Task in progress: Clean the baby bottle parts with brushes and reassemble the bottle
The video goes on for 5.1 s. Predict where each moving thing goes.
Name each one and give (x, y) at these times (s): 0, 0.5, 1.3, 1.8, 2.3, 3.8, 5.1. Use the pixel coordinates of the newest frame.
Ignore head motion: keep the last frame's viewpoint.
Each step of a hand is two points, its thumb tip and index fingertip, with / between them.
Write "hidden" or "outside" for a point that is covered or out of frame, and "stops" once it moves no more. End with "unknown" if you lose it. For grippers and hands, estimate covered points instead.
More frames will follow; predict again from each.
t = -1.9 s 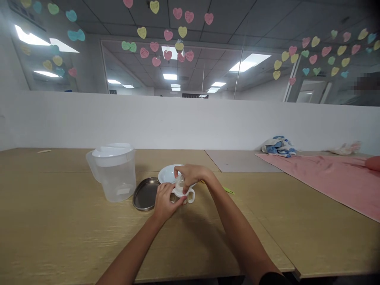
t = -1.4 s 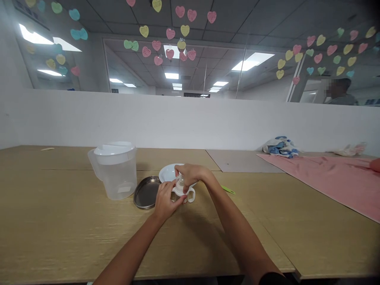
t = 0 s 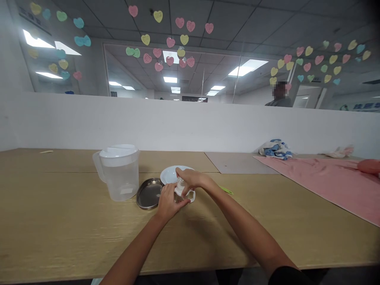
clear bottle cap: (180, 183) (183, 179) (185, 180) (193, 176) hidden hidden hidden
white bottle collar ring: (179, 190) (179, 190) (179, 190) (179, 190) (179, 190) (185, 181) (196, 174)
clear silicone nipple: hidden hidden hidden (182, 181) (182, 181) (185, 178) (197, 173)
left hand: (188, 199)/(180, 187) (186, 197)/(179, 188) (186, 197)/(180, 185) (187, 198)/(180, 181) (187, 198)/(180, 181) (184, 197)/(179, 177) (186, 198)/(181, 180)
right hand: (181, 199)/(176, 178) (176, 182)/(181, 175) (178, 181)/(183, 177) (195, 180)/(190, 168) (193, 182)/(189, 173) (181, 185)/(182, 175) (191, 176)/(194, 171)

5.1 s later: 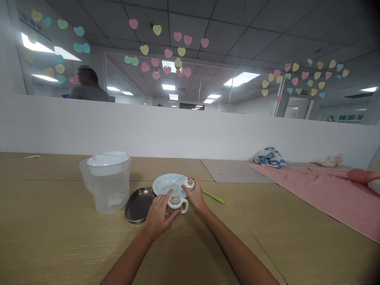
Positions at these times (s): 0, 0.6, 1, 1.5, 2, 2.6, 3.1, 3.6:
white bottle collar ring: (189, 184) (185, 184) (187, 185) hidden hidden hidden hidden (179, 188)
left hand: (178, 210)/(173, 191) (179, 211)/(172, 189) (179, 210)/(171, 188) (179, 210)/(171, 189) (178, 210)/(171, 189) (174, 209)/(165, 185) unknown
right hand: (185, 185)/(188, 181) (181, 186)/(185, 181) (187, 188)/(185, 184) (187, 189)/(182, 188) (188, 187)/(182, 184) (184, 189)/(183, 178) (186, 189)/(184, 185) (188, 187)/(189, 180)

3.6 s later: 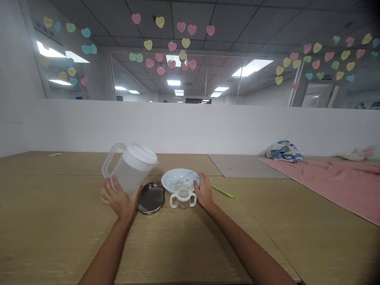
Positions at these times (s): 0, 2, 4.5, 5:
clear plastic pitcher with lid: hidden (153, 170) hidden (121, 177)
right hand: (196, 181)/(196, 175) (196, 182)/(197, 176) (196, 182)/(196, 177) (205, 177)/(207, 173)

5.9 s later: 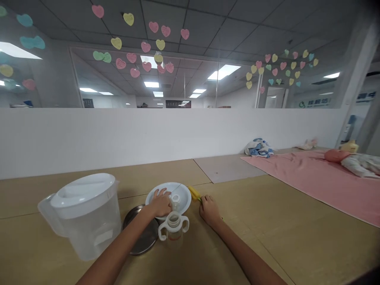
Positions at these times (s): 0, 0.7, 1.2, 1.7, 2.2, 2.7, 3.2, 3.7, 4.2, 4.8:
yellow sponge brush with green handle: (199, 199) (198, 198) (199, 199) (184, 199) (180, 208) (184, 199) (191, 192) (195, 191) (194, 192) (188, 199)
small straw with white weighted tip: hidden hidden (164, 187) (163, 200) (153, 197) (142, 224) (137, 222) stops
left hand: (170, 210)/(171, 213) (167, 209)/(171, 211) (166, 190)/(167, 191) (164, 200)/(164, 199) (156, 198)/(156, 195) (141, 206)/(140, 206) (169, 194)/(171, 193) (182, 200)/(176, 202) unknown
right hand: (204, 205)/(201, 201) (202, 204)/(201, 202) (203, 202)/(202, 202) (195, 205)/(188, 195) (193, 206)/(183, 203) (198, 201)/(190, 195) (199, 198)/(196, 195) (201, 197)/(197, 194) (200, 198)/(197, 195) (196, 203)/(188, 201)

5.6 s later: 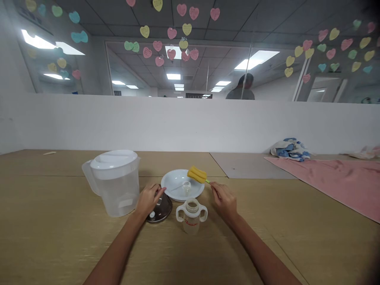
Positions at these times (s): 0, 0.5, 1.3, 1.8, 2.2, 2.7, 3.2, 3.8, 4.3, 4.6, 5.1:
yellow sponge brush with green handle: (204, 179) (204, 180) (204, 179) (205, 180) (198, 189) (201, 185) (203, 180) (201, 179) (200, 181) (196, 184) (189, 188)
clear silicone nipple: (188, 191) (188, 191) (188, 191) (186, 186) (178, 184) (156, 187) (158, 197) (160, 207) (160, 207) hidden hidden
left hand: (164, 189)/(161, 194) (158, 196)/(160, 188) (163, 185)/(166, 184) (184, 186)/(185, 186) (178, 183)/(176, 184) (157, 189)/(154, 183) (158, 201)/(162, 197) (154, 190)/(158, 186) (156, 190)/(160, 187) (159, 191)/(163, 188) (169, 192)/(173, 192)
right hand: (215, 189)/(209, 185) (214, 189)/(209, 185) (215, 187)/(210, 184) (215, 187)/(210, 184) (211, 194)/(204, 191) (213, 193)/(208, 189) (218, 193)/(209, 184) (218, 190)/(206, 182) (210, 188)/(202, 184) (205, 188)/(199, 185) (206, 190)/(196, 188)

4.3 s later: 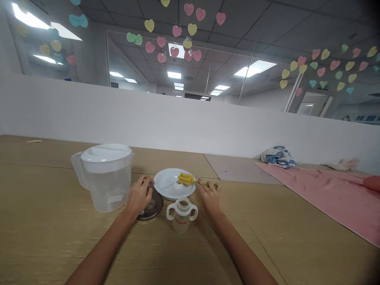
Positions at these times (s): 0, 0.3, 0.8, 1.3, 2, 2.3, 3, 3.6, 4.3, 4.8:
baby bottle with white handles: (182, 215) (182, 215) (182, 215) (182, 215) (182, 215) (182, 215) (182, 215) (182, 215) (182, 215) (190, 214)
white bottle collar ring: (179, 186) (179, 186) (179, 186) (175, 183) (169, 178) (166, 183) (158, 186) (152, 196) (151, 200) (151, 202)
yellow sponge brush with green handle: (192, 180) (189, 183) (182, 186) (192, 177) (185, 183) (183, 187) (180, 187) (190, 178) (192, 176) (199, 173)
left hand: (148, 186)/(153, 183) (151, 187)/(155, 185) (162, 189)/(165, 190) (171, 188)/(171, 191) (166, 181)/(167, 178) (163, 183)/(165, 177) (155, 187)/(158, 180) (156, 196)/(153, 192) (172, 208)/(172, 196) (191, 224)/(187, 201)
right hand: (201, 188)/(195, 183) (197, 187)/(191, 184) (198, 189)/(188, 186) (207, 188)/(197, 180) (198, 190)/(191, 184) (200, 191)/(191, 185) (198, 194)/(189, 188) (201, 189)/(196, 182) (205, 190)/(200, 181) (208, 189)/(204, 179)

